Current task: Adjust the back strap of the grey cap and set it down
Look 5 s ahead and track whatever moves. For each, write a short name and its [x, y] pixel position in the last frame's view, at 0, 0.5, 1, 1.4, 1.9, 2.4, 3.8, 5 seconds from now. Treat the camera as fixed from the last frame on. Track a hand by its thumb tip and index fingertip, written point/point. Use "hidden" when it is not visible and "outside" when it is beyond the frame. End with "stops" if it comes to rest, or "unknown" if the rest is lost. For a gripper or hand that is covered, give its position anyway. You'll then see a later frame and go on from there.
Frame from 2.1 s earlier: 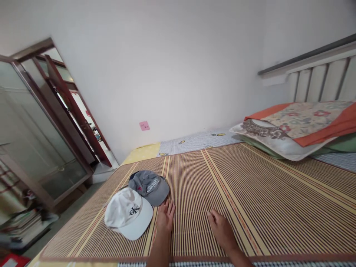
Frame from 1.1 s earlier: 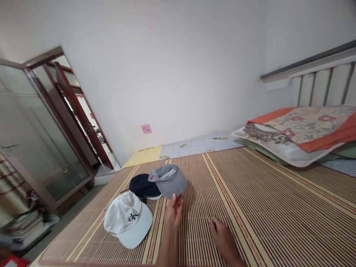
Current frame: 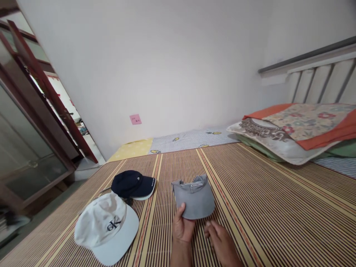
grey baseball cap: [194, 197] [202, 202] [203, 218] [206, 215] [202, 211] [203, 216] [204, 211] [198, 202]
left hand: [183, 202]/[184, 192] [190, 209]/[189, 195] [184, 204]/[184, 197] [186, 204]/[185, 201] [180, 199]/[184, 195] [180, 204]/[179, 198] [174, 202]/[175, 196] [178, 202]/[178, 197]
right hand: [207, 220]/[206, 233] [223, 180]/[206, 184] [215, 196]/[210, 194] [224, 190]/[218, 189] [212, 195]/[207, 193] [211, 198]/[207, 195] [226, 199]/[218, 195] [216, 196]/[212, 189]

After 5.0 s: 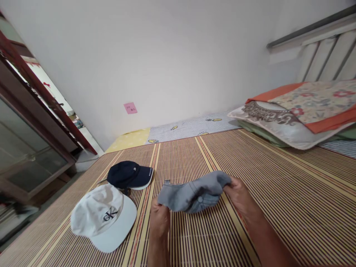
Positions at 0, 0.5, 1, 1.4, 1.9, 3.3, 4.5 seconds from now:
grey baseball cap: [195, 193] [197, 201] [195, 199] [198, 199] [198, 200] [200, 199] [201, 200]
left hand: [174, 194]/[174, 188] [172, 211]/[183, 202] unknown
right hand: [215, 185]/[211, 178] [215, 187]/[208, 188] [206, 208]/[200, 204] [208, 203]/[212, 208] [203, 209]/[201, 209] [196, 198]/[196, 200] [197, 198]/[202, 204]

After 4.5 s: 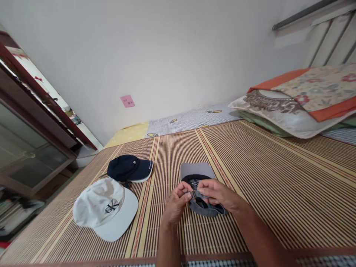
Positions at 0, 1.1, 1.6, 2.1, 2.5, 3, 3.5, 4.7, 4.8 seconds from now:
left hand: [192, 193]/[191, 193] [196, 192]/[193, 191] [198, 195]/[195, 194] [202, 200]/[200, 202] [205, 198]/[203, 202] [209, 202]/[209, 200] [206, 198]/[204, 198] [204, 194]/[202, 195] [204, 194]/[202, 195]
right hand: [197, 189]/[201, 195] [195, 187]/[193, 191] [198, 197]/[197, 196] [199, 193]/[199, 192] [201, 187]/[202, 187] [204, 189]/[203, 187] [208, 192]/[206, 195] [207, 187]/[207, 191] [209, 189]/[208, 192]

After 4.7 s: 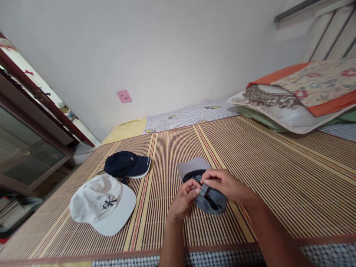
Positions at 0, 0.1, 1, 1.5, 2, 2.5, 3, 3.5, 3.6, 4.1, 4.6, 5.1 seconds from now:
left hand: [201, 189]/[199, 190] [201, 189]/[199, 190] [198, 185]/[197, 187] [200, 185]/[197, 187] [200, 186]/[199, 187] [198, 187]/[200, 185] [203, 196]/[201, 195] [204, 197]/[200, 194] [204, 196]/[200, 194] [201, 193]/[199, 190] [201, 191]/[196, 188] [200, 190]/[193, 192]
right hand: [204, 182]/[204, 186] [206, 184]/[205, 187] [203, 194]/[200, 188] [202, 191]/[202, 194] [201, 176]/[201, 181] [204, 183]/[204, 188] [211, 180]/[215, 186] [211, 179]/[215, 185] [211, 179]/[215, 185] [212, 179]/[216, 185] [208, 192]/[203, 183] [205, 193]/[201, 191]

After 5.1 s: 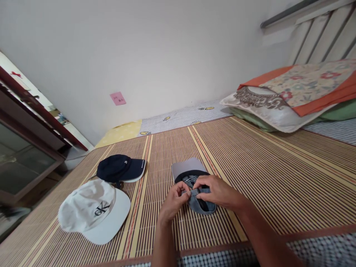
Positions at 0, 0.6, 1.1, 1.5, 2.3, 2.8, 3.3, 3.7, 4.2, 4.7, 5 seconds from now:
grey baseball cap: [195, 185] [196, 186] [196, 185] [196, 187] [195, 187] [195, 183] [200, 201] [196, 203] [200, 202] [199, 205] [197, 206]
left hand: [193, 192]/[188, 195] [190, 190]/[189, 186] [187, 194]/[187, 190] [175, 182]/[176, 179] [176, 190]/[183, 185] [166, 183]/[173, 179] [165, 180]/[181, 176] [161, 181]/[178, 175] [165, 179]/[179, 176] [165, 181]/[179, 179] [162, 181]/[178, 177]
right hand: [199, 195]/[195, 193] [207, 191]/[204, 190] [211, 189]/[211, 192] [213, 170]/[210, 171] [208, 178]/[204, 180] [216, 168]/[206, 164] [208, 167]/[194, 169] [212, 163]/[198, 171] [215, 162]/[198, 166] [212, 163]/[197, 169] [213, 162]/[197, 171]

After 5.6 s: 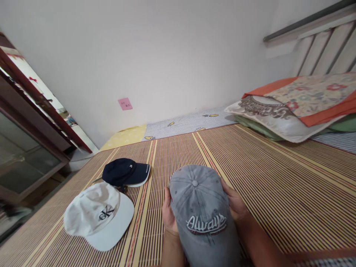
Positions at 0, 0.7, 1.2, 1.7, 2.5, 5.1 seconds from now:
grey baseball cap: [202, 214] [203, 215] [202, 215] [185, 208] [188, 198] [227, 145]
left hand: [168, 187]/[182, 182] [166, 188]/[183, 183] [166, 187]/[180, 180] [151, 190]/[155, 179] [166, 189]/[168, 178] [189, 182]/[198, 176]
right hand: [217, 179]/[207, 182] [214, 181]/[206, 184] [215, 176]/[203, 185] [210, 191]/[200, 184] [207, 186]/[201, 182] [243, 151]/[240, 147]

